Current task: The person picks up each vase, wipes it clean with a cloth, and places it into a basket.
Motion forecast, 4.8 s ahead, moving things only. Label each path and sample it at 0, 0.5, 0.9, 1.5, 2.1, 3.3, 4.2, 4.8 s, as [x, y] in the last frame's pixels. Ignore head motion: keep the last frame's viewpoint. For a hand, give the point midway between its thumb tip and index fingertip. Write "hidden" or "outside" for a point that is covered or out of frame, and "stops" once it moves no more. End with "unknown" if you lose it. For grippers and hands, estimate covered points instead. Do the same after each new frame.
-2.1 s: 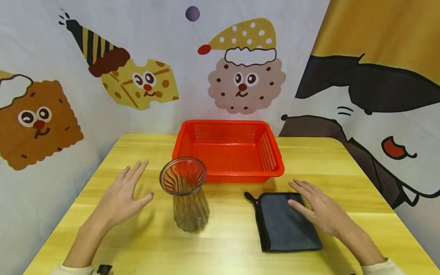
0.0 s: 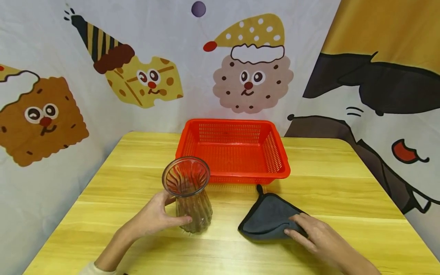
ribbed smoky glass vase: [190, 197] [191, 197] [191, 197] [198, 200] [215, 203] [228, 205] stops
dark gray cloth: [272, 218] [271, 221] [274, 211] [274, 201] [269, 201] [259, 202] [254, 204] [254, 208]
left hand: [192, 202] [191, 197] [190, 196] [199, 201] [218, 204] [232, 205] stops
right hand: [288, 230] [282, 236] [287, 207] [291, 192] [284, 192] [265, 197] [254, 206] [256, 210]

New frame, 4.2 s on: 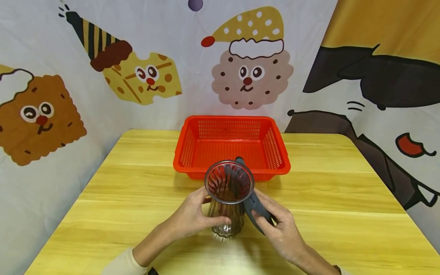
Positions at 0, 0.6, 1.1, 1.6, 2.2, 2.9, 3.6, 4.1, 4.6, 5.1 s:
dark gray cloth: [253, 202] [254, 205] [252, 209] [254, 209] [259, 207] [263, 206] [265, 207] [263, 207] [270, 206] [269, 200]
right hand: [253, 203] [255, 207] [255, 212] [254, 214] [254, 217] [255, 221] [255, 225] [263, 208] [281, 191] [279, 193]

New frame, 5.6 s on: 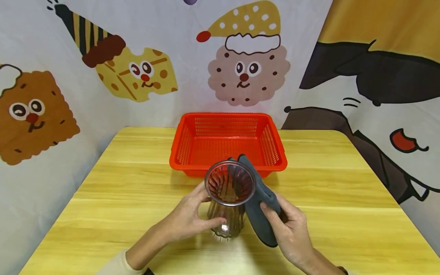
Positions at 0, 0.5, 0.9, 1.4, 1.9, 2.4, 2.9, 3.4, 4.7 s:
dark gray cloth: [260, 200] [257, 202] [254, 206] [253, 210] [255, 211] [262, 207] [266, 208] [269, 207] [261, 202]
right hand: [263, 199] [259, 202] [255, 208] [253, 211] [254, 214] [255, 219] [256, 223] [257, 220] [263, 205]

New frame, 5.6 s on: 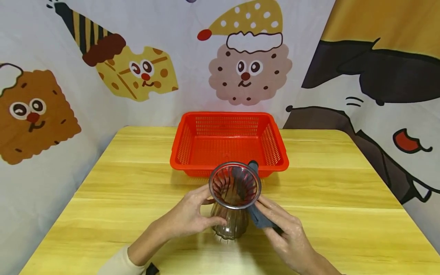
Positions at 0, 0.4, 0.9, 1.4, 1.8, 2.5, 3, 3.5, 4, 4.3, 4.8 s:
dark gray cloth: [256, 209] [257, 211] [258, 214] [262, 212] [267, 210] [274, 210] [273, 209] [275, 218] [273, 209] [269, 207] [266, 206]
right hand: [260, 213] [259, 213] [260, 217] [258, 219] [261, 223] [261, 226] [262, 223] [275, 205] [281, 198] [274, 205] [268, 208]

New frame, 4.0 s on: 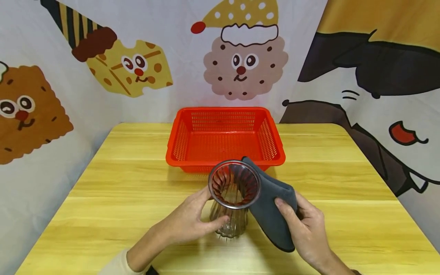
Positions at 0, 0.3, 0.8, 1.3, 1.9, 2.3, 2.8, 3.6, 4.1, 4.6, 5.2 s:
dark gray cloth: [270, 204] [266, 203] [263, 202] [259, 207] [258, 210] [259, 213] [265, 209] [273, 209] [274, 209] [270, 209] [269, 207]
right hand: [278, 193] [271, 201] [265, 203] [261, 209] [259, 214] [258, 216] [257, 219] [258, 228] [259, 229] [270, 206] [273, 204]

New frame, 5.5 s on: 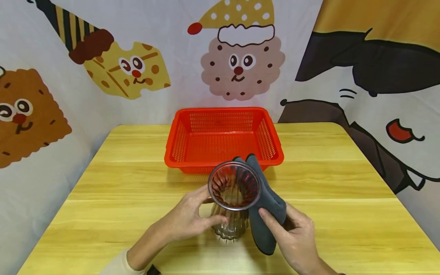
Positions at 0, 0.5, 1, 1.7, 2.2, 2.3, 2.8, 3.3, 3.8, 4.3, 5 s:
dark gray cloth: [265, 205] [261, 205] [258, 210] [259, 216] [268, 211] [269, 210] [274, 210] [270, 209] [274, 204] [267, 204] [261, 208]
right hand: [264, 205] [261, 206] [258, 213] [257, 219] [257, 224] [261, 226] [261, 231] [262, 216] [280, 195] [270, 204] [262, 213]

